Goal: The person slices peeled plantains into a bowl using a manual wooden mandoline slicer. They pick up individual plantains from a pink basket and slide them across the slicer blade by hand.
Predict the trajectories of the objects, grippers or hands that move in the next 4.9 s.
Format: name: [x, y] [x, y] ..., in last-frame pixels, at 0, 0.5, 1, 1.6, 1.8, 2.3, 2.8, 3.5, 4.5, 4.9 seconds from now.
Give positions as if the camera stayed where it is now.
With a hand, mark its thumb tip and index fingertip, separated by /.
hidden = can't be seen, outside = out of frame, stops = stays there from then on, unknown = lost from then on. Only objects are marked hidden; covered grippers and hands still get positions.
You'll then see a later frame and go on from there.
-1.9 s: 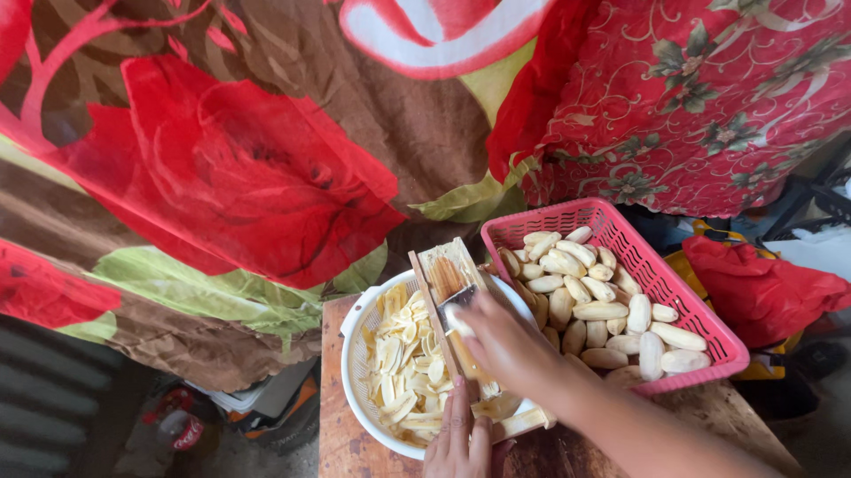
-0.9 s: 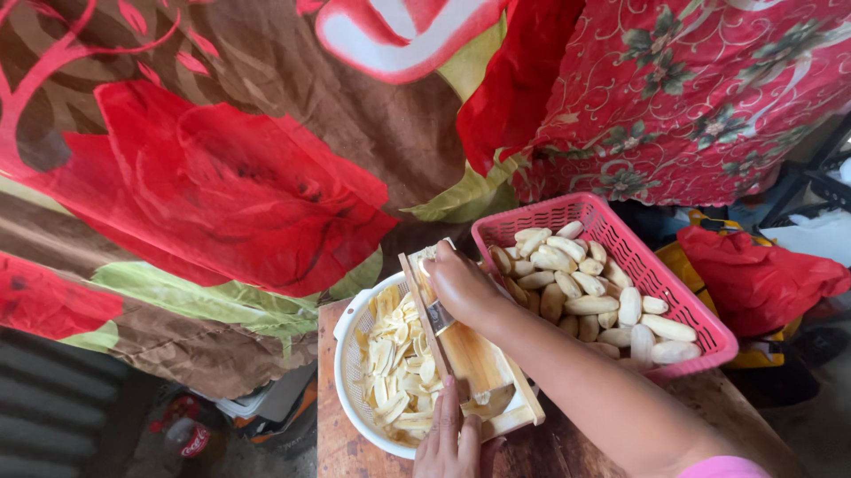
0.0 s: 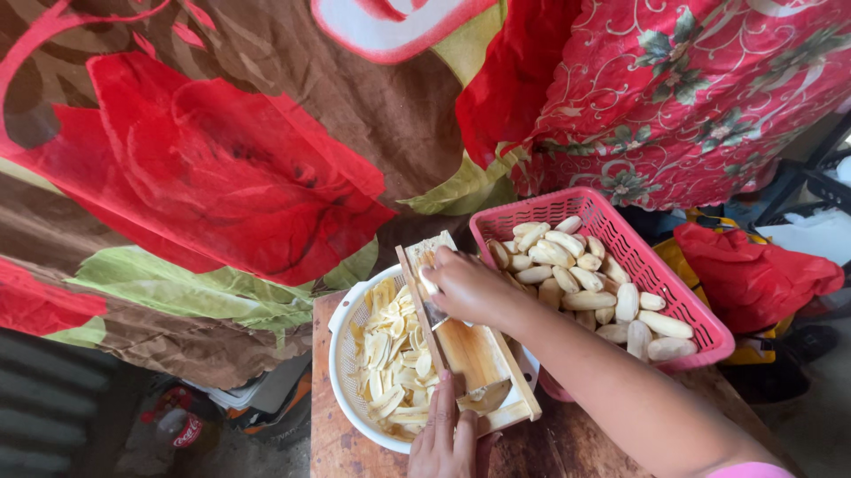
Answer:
wooden mandoline slicer: [467, 337] [467, 333] [468, 333] [466, 333] [468, 335] [444, 341] stops
peeled plantain: [428, 279] [441, 302] [427, 267] [427, 267] [427, 267] [408, 277] [420, 315] [421, 329] [426, 336] [416, 280]
left hand: [491, 431]/[466, 411] [496, 428]/[465, 410] [494, 429]/[465, 412] [497, 427]/[467, 413] [496, 429]/[466, 413] [453, 441]/[428, 420] [467, 439]/[440, 427] [467, 445]/[440, 432] [458, 432]/[443, 430] [462, 435]/[440, 430]
right hand: [433, 294]/[425, 274] [451, 327]/[438, 297] [475, 325]/[460, 308] [471, 316]/[472, 308] [456, 305]/[455, 300] [412, 291]/[401, 271] [429, 338]/[415, 317] [433, 349]/[415, 331] [435, 357]/[419, 335] [421, 302]/[409, 282]

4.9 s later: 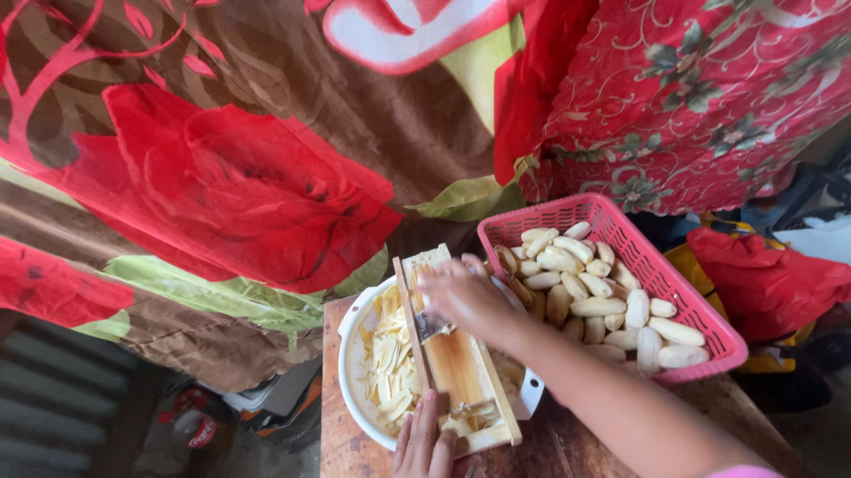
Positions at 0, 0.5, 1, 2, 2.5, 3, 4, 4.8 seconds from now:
wooden mandoline slicer: [456, 349] [456, 349] [455, 348] [457, 349] [458, 350] [458, 351] [419, 320] [461, 341]
peeled plantain: [424, 288] [422, 305] [422, 305] [435, 301] [443, 380] [424, 320] [410, 295] [449, 342]
left hand: [469, 444]/[447, 439] [475, 451]/[451, 440] [471, 454]/[449, 439] [470, 452]/[449, 438] [477, 452]/[452, 436] [471, 448]/[450, 440] [375, 426]/[369, 399] [472, 440]/[450, 419]
right hand: [429, 310]/[418, 290] [450, 339]/[446, 330] [481, 246]/[479, 242] [435, 320]/[427, 292] [455, 405]/[438, 368] [430, 344]/[417, 319] [435, 319]/[425, 288] [467, 382]/[455, 348]

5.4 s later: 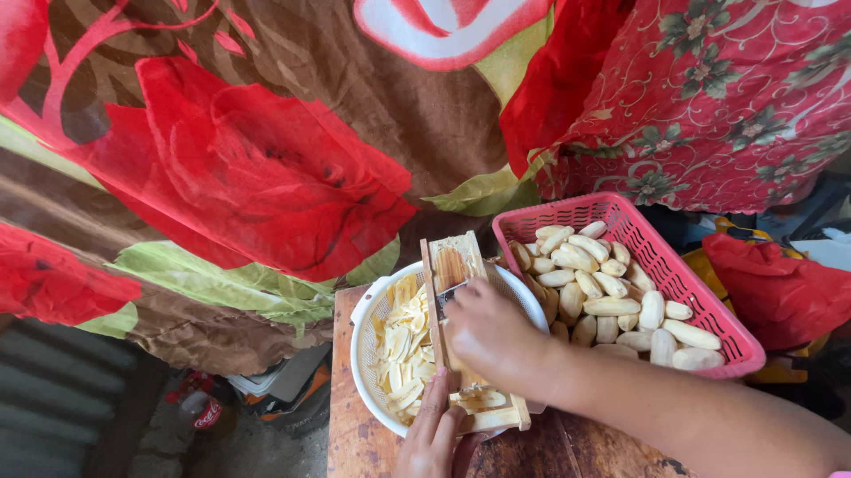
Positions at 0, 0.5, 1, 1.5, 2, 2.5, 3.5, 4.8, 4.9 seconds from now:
peeled plantain: [473, 340] [482, 345] [458, 341] [449, 296] [442, 290] [458, 335] [448, 311] [462, 339] [458, 330]
right hand: [466, 345]/[467, 336] [485, 377]/[466, 338] [464, 366]/[451, 336] [451, 308]/[444, 279] [446, 310]/[438, 284] [461, 361]/[450, 334] [456, 328]/[444, 307] [467, 357]/[452, 332] [465, 343]/[453, 322]

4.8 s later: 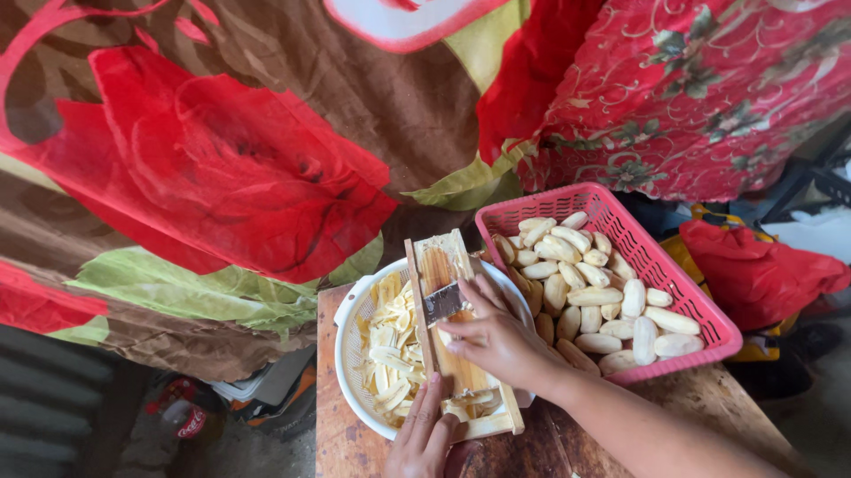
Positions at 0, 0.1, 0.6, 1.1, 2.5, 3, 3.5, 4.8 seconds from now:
peeled plantain: [447, 336] [443, 327] [431, 298] [441, 296] [469, 306] hidden hidden hidden
peeled plantain: [598, 343] [598, 343] [598, 343] [598, 343] [598, 343] [598, 343] [598, 343] [424, 265]
right hand: [452, 354]/[437, 329] [450, 340]/[438, 319] [444, 303]/[429, 286] [453, 293]/[452, 286] [479, 317]/[469, 301] [474, 254]/[475, 251] [554, 297]/[550, 307] [424, 276]/[427, 267]

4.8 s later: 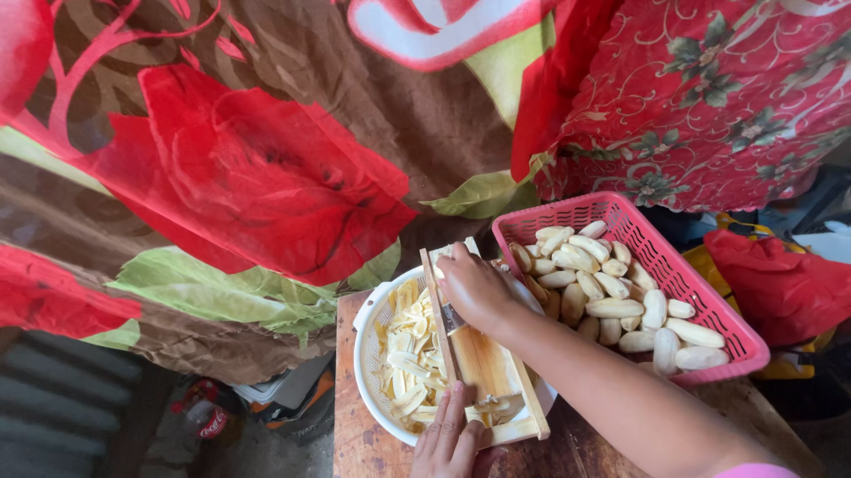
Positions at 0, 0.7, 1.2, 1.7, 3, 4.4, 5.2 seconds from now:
peeled plantain: [440, 271] [448, 299] [441, 265] [446, 278] [447, 269] [474, 365] [460, 300]
right hand: [441, 282]/[444, 273] [455, 312]/[447, 286] [447, 273]/[441, 262] [445, 279]/[458, 289] [451, 283]/[443, 269] [494, 393]/[475, 374] [466, 313]/[461, 301]

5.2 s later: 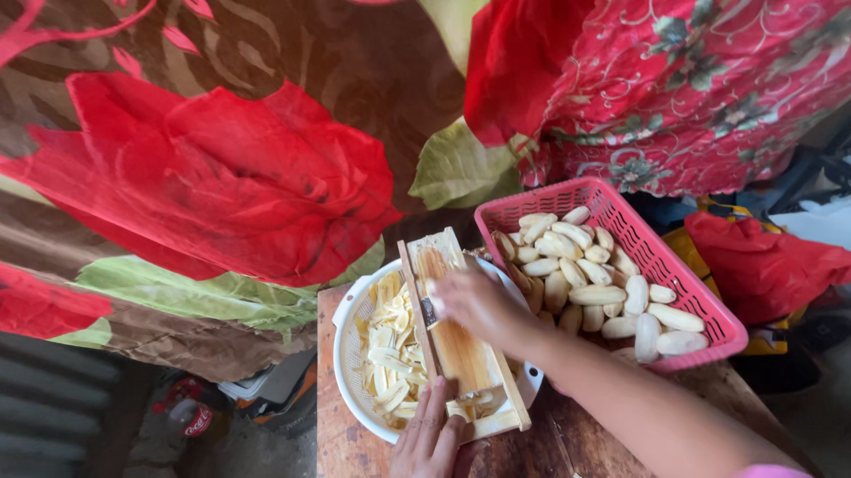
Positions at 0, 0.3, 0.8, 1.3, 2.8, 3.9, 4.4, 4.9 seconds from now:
peeled plantain: [435, 297] [437, 326] [425, 279] [429, 266] [451, 344] [444, 341] [438, 315] [434, 310]
right hand: [442, 311]/[436, 297] [447, 343]/[436, 326] [431, 295]/[423, 283] [429, 277]/[422, 270] [459, 362]/[445, 334] [451, 364]/[437, 336] [444, 328]/[430, 307] [440, 319]/[431, 305]

